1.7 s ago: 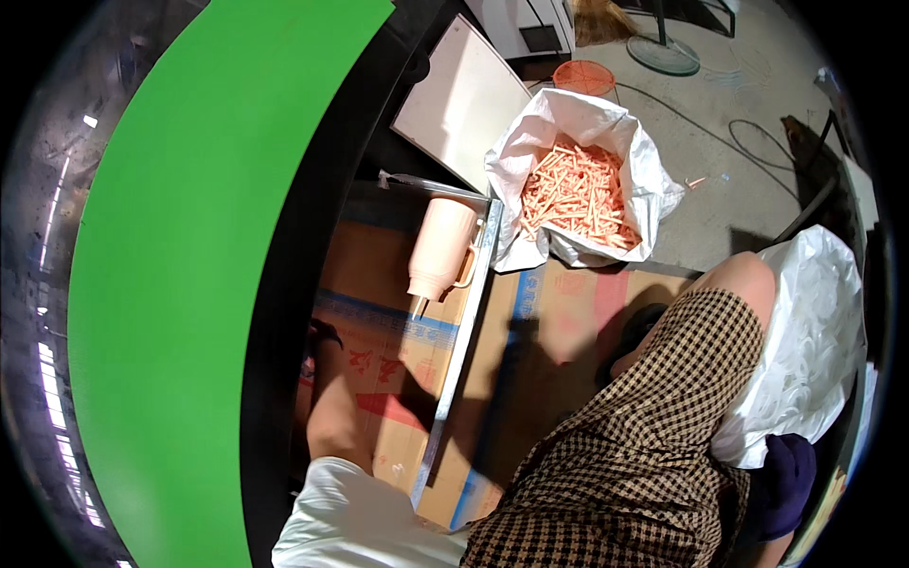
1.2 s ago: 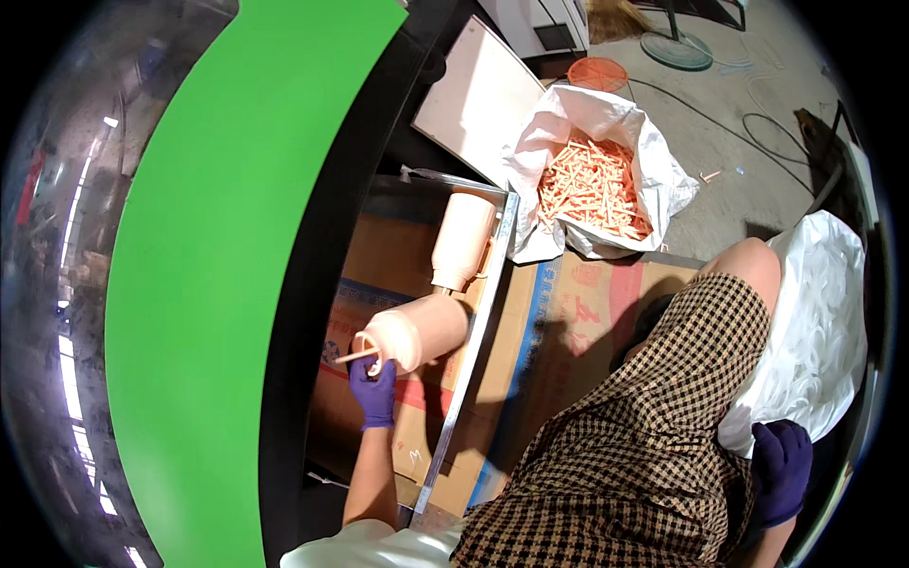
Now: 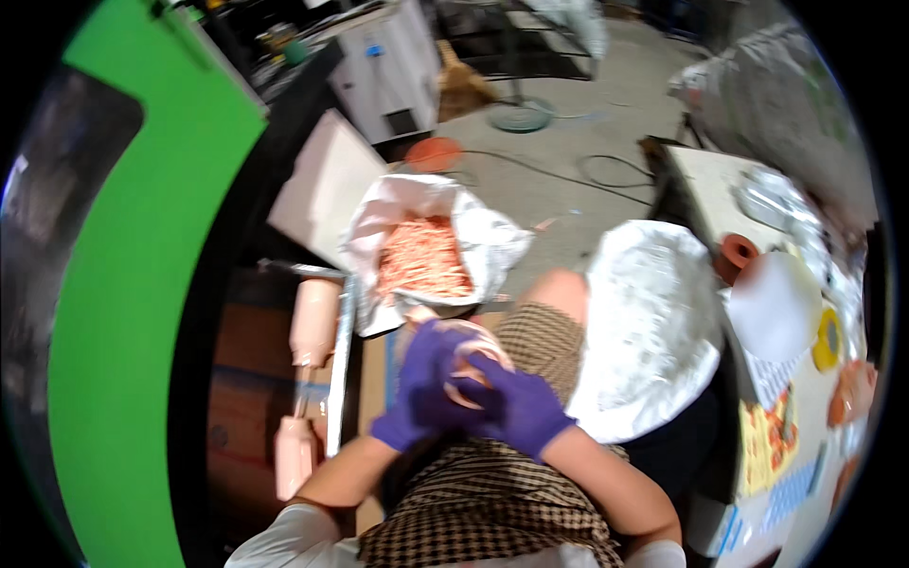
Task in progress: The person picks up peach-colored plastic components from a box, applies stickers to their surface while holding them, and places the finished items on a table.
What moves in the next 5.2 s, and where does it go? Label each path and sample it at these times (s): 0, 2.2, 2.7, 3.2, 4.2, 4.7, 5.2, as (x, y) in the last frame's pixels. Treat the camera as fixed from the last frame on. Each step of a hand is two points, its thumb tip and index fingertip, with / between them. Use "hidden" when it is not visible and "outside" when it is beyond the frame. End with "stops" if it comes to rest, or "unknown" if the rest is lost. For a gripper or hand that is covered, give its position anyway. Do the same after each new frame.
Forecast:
peach plastic jug shell: (457, 358) hidden hidden hidden (610, 377) (611, 388) (623, 385)
small blue and white label: hidden hidden hidden hidden (725, 520) (688, 384) hidden
right hand: (476, 414)/(470, 374) (477, 343)/(484, 339) (485, 355)/(496, 353) (493, 378)/(504, 370) (725, 521)/(730, 526) (699, 387)/(702, 384) (660, 341)/(674, 332)

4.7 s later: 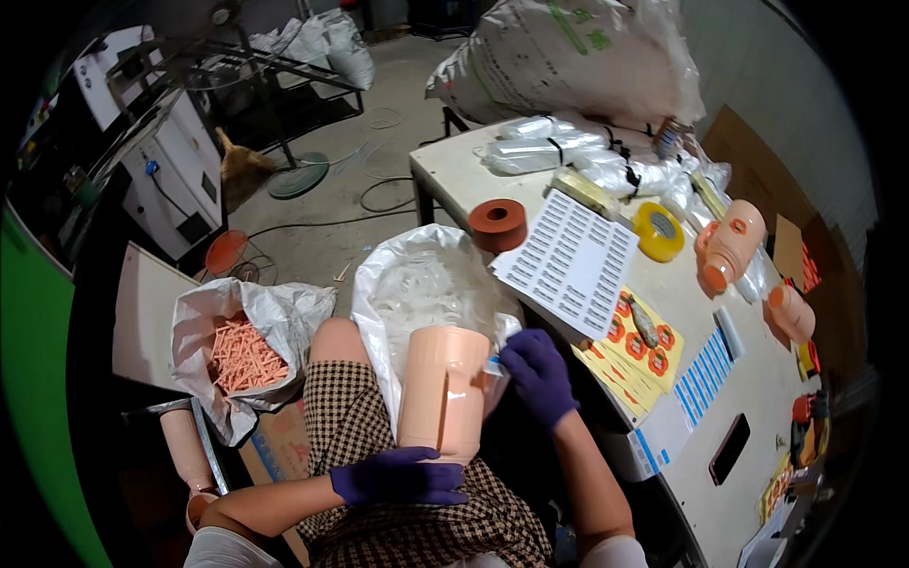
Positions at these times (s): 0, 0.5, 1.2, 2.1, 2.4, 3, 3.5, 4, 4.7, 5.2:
peach plastic jug shell: (442, 396) (441, 392) (437, 419) (432, 396) (432, 396) (424, 422) (423, 436) (426, 430) stops
small knife with wrapped handle: (643, 324) (643, 324) (641, 319) (664, 367) (687, 338) (478, 429) (466, 453) (609, 369) (584, 320) (642, 316)
orange flower sticker: (658, 361) (658, 361) hidden (649, 364) (597, 378) (441, 404) (435, 432) (428, 423) stops
left hand: (427, 474)/(464, 492) (423, 483)/(461, 491) (415, 347)/(431, 333) (633, 393)/(645, 366) (630, 391)/(647, 367) (435, 351)/(447, 333) (441, 411)/(451, 337) (458, 392)/(471, 333) (534, 330)/(560, 312) (471, 311)/(479, 285)
right hand: (508, 361)/(512, 355) (451, 338)/(464, 322) (635, 346)/(642, 330) (663, 371)/(666, 358) (692, 341)/(692, 330) (462, 439)/(457, 412) (456, 463)/(442, 443) (598, 387)/(602, 359) (583, 315)/(586, 306) (639, 294)/(639, 274)

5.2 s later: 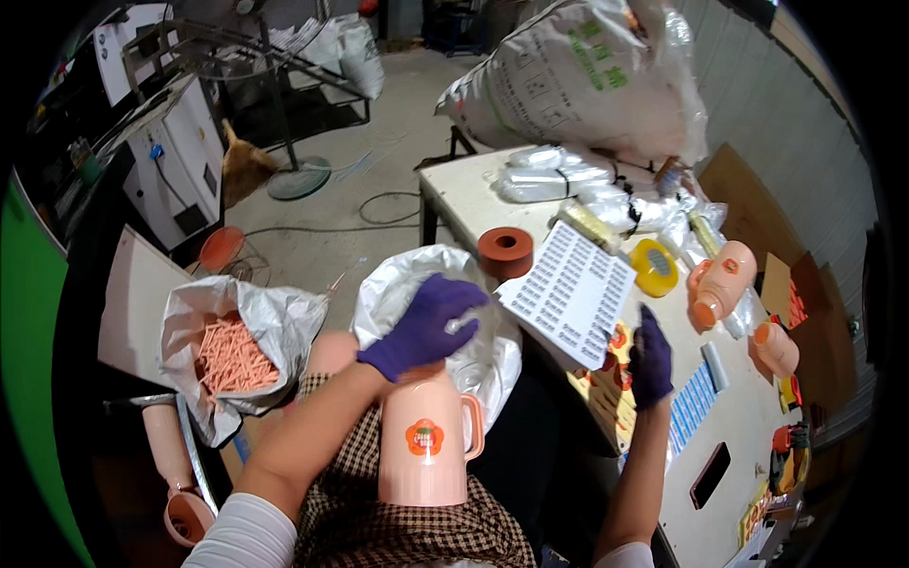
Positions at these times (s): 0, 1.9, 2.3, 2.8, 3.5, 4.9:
peach plastic jug shell: (423, 440) (427, 448) (499, 459) (766, 332) hidden (749, 316)
peach plastic jug shell: (189, 518) (189, 518) hidden hidden (188, 521) (371, 516)
small knife with wrapped handle: (635, 348) (623, 389) (648, 397) stops
small black-text label: hidden (419, 435) (512, 471) hidden hidden hidden
left hand: (473, 334)/(484, 309) (418, 438)/(440, 350) (512, 473)/(574, 395) (322, 373)/(327, 360) (220, 556)/(210, 560) (401, 528)/(421, 436)
right hand: (634, 327)/(635, 308) (617, 391)/(634, 361) (548, 429)/(564, 389) (723, 394)/(732, 382) (503, 394)/(500, 373) (420, 407)/(437, 342)

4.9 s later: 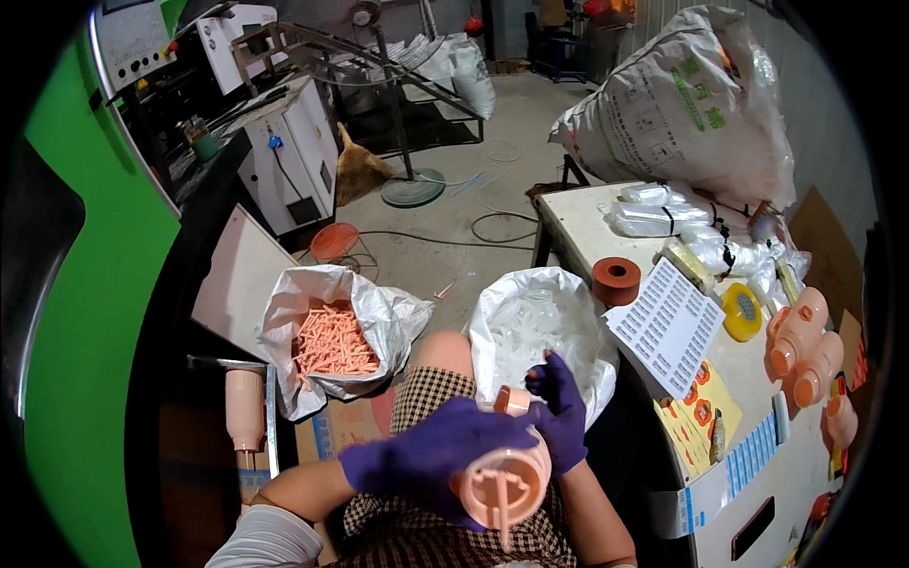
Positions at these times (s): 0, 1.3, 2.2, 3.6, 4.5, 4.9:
peach plastic jug shell: (504, 469) (359, 425) (262, 312) (349, 418) (389, 423) (400, 426)
left hand: (484, 513)/(528, 428) (412, 458)/(388, 415) (273, 321)/(200, 288) (396, 449)/(374, 403) (405, 462)/(383, 393) (401, 460)/(381, 388)
right hand: (523, 408)/(548, 353) (391, 442)/(390, 423) (556, 405)/(563, 391) (416, 470)/(414, 452) (383, 447)/(384, 441) (381, 438)/(386, 432)

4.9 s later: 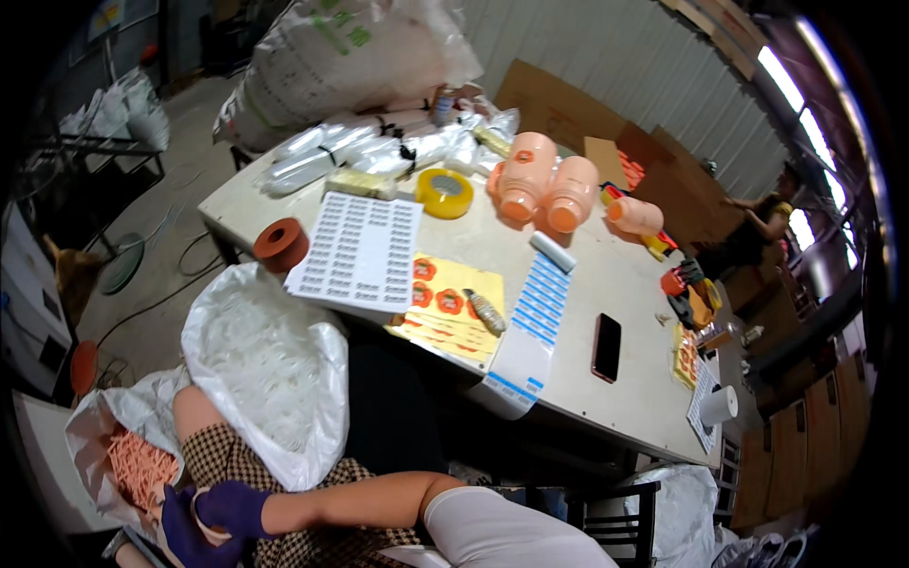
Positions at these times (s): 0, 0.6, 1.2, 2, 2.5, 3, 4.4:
peach plastic jug shell: (192, 511) (161, 485) (288, 423) (275, 427) (282, 428) (297, 457) (283, 419)
small knife with wrapped handle: (486, 312) (486, 312) (486, 312) (486, 312) (486, 312) (486, 312) (460, 306)
small blue and white label: (535, 383) (535, 383) (530, 382) (273, 377) (272, 360) hidden hidden
left hand: (239, 531)/(166, 486) (236, 520)/(213, 486) (327, 504)/(351, 495) (331, 501)/(367, 492) (287, 514)/(289, 502) (240, 390)/(245, 382) (463, 355)/(459, 324)
right hand: (213, 526)/(212, 517) (261, 530)/(250, 524) (525, 388)/(535, 376) (271, 364)/(271, 363) (270, 342)/(271, 309) (440, 428)/(430, 414) (460, 313)/(460, 294)

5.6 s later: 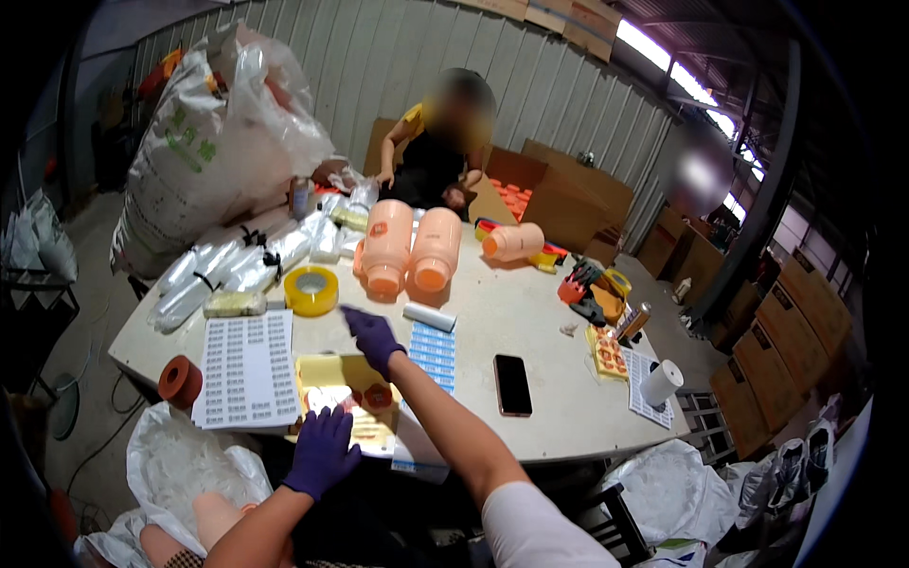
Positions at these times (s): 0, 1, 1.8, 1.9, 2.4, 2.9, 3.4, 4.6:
peach plastic jug shell: (223, 520) (223, 520) (242, 563) (254, 564) (260, 554) outside (271, 566) outside
small knife with wrapped handle: (351, 319) hidden (266, 549) (273, 552) (323, 489) hidden hidden (346, 406)
orange flower sticker: hidden (301, 499) (251, 551) (265, 545) (257, 549) (287, 557) hidden hidden
small black-text label: hidden hidden hidden hidden hidden (275, 343) hidden (244, 564)
left hand: (356, 448)/(347, 417) (173, 488)/(170, 468) (214, 531)/(198, 509) (235, 530)/(213, 507) (195, 504)/(181, 487) (198, 505)/(196, 500) (206, 491)/(211, 513) outside/(190, 499)
right hand: (346, 311)/(341, 310) (328, 523)/(309, 508) (273, 567)/(252, 556) outside/(256, 559) (329, 499)/(316, 478) (275, 344)/(280, 342) (276, 342)/(268, 328) (347, 411)/(334, 376)

